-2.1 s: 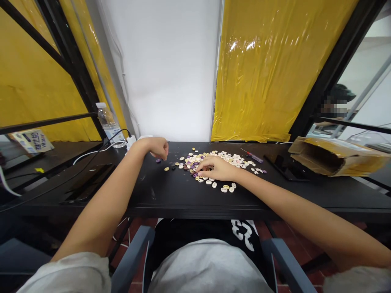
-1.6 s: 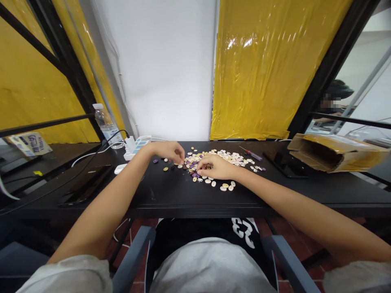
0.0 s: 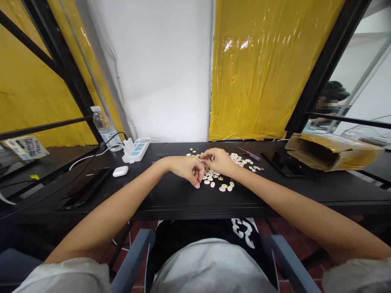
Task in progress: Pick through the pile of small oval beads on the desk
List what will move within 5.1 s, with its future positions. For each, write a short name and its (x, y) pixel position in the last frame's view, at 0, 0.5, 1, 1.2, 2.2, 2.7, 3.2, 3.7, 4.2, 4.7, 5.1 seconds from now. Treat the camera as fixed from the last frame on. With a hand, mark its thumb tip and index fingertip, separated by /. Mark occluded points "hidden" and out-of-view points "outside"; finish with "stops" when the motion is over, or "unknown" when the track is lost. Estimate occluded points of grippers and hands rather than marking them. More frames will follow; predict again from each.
purple oval bead: (199, 182) hidden hidden hidden (200, 157) (201, 156) (203, 156) (203, 157) (206, 159) (204, 158) hidden
left hand: (198, 189)/(199, 184) (200, 182)/(202, 181) (200, 183)/(204, 182) (200, 183)/(204, 182) (199, 162)/(200, 154) (201, 161)/(203, 154) (203, 159)/(204, 154) (204, 160)/(206, 154) (205, 162)/(208, 159) (204, 160)/(206, 158) (178, 156)/(178, 159)
right hand: (205, 161)/(201, 160) (207, 159)/(200, 158) (207, 158)/(201, 157) (207, 158)/(202, 157) (204, 156)/(205, 157) (203, 157)/(204, 158) (204, 158)/(205, 159) (204, 161)/(207, 161) (207, 161)/(209, 161) (205, 160)/(207, 162) (207, 168)/(207, 167)

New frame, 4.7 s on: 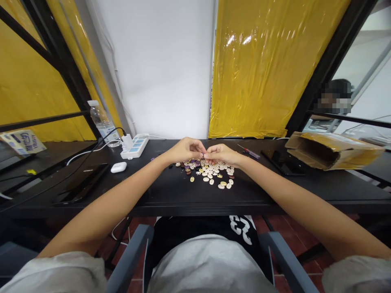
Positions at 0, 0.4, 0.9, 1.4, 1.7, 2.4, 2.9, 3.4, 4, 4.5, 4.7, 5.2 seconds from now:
left hand: (203, 157)/(206, 155) (177, 152)/(177, 156) (182, 154)/(182, 157) (189, 162)/(195, 162) (192, 160)/(194, 163) (197, 158)/(201, 159) (197, 157)/(197, 160) (198, 157)/(198, 157) (199, 156)/(201, 155) stops
right hand: (204, 157)/(207, 159) (206, 165)/(206, 164) (207, 163)/(206, 162) (203, 164)/(196, 164) (207, 162)/(204, 164) (207, 159)/(201, 160) (206, 160)/(205, 161) (207, 160)/(203, 161) (206, 161)/(202, 164) (207, 154)/(204, 156) stops

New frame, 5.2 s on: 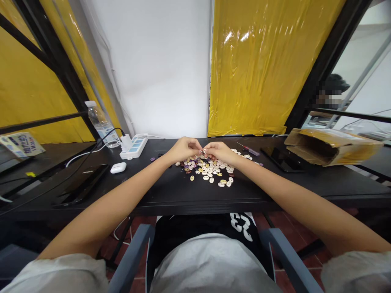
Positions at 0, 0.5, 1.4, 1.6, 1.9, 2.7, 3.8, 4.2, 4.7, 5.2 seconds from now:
cream oval bead: (202, 151) (201, 149) (204, 151) (204, 151) (204, 150) (205, 151) (171, 161) (159, 165) hidden hidden
left hand: (202, 154)/(202, 152) (200, 151)/(202, 148) (203, 152)/(202, 152) (202, 151)/(202, 151) (203, 150)/(202, 151) (207, 153)/(205, 152) (173, 150)/(166, 151) (171, 151)/(169, 151) (191, 156)/(196, 157) (192, 157)/(197, 157)
right hand: (205, 152)/(204, 154) (204, 153)/(203, 152) (204, 155)/(204, 150) (204, 154)/(205, 151) (204, 154)/(205, 151) (204, 154)/(207, 152) (198, 162)/(196, 163) (201, 159)/(194, 158) (207, 157)/(201, 160) (207, 152)/(204, 155)

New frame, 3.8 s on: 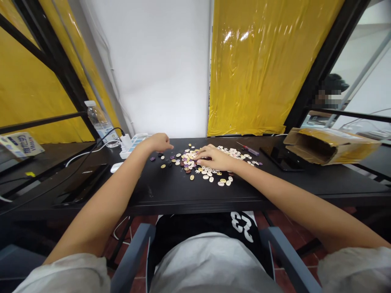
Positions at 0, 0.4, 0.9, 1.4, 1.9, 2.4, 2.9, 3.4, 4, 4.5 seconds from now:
cream oval bead: (171, 161) (160, 164) hidden hidden hidden hidden hidden hidden hidden hidden
left hand: (173, 149)/(166, 150) (171, 150)/(169, 151) (191, 155)/(196, 156) (192, 156)/(197, 157) (194, 155)/(196, 156) (202, 152)/(203, 152) (197, 151)/(198, 149) (195, 146)/(198, 150) (199, 161)/(200, 163) (199, 158)/(197, 163)
right hand: (198, 162)/(196, 163) (201, 159)/(194, 157) (207, 157)/(201, 159) (207, 152)/(204, 155) (207, 152)/(203, 148) (207, 151)/(203, 150) (210, 153)/(204, 153) (206, 156)/(201, 156) (209, 156)/(205, 161) (209, 155)/(203, 157)

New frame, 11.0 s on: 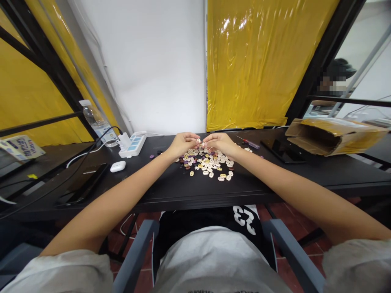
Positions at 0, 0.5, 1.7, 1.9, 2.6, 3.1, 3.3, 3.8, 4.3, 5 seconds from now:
white oval bead: (199, 141) (201, 142) (202, 146) (203, 146) (184, 150) (172, 153) (168, 154) stops
pale patterned oval bead: (203, 143) (204, 144) (206, 147) (206, 146) (208, 148) (210, 149) (209, 148) hidden hidden hidden
left hand: (200, 143)/(200, 139) (202, 144)/(203, 141) (202, 148)/(203, 146) (202, 148)/(203, 146) (173, 147)/(174, 150) (166, 150)/(169, 154) (173, 145)/(177, 148) (206, 156)/(211, 156) (203, 155)/(208, 156) (196, 155)/(204, 154)
right hand: (205, 146)/(203, 144) (205, 146)/(204, 144) (204, 149)/(211, 143) (205, 149)/(211, 144) (209, 151)/(208, 151) (215, 154)/(211, 155) (217, 153)/(210, 154) (217, 152)/(209, 153) (214, 146)/(208, 149) (216, 146)/(208, 149)

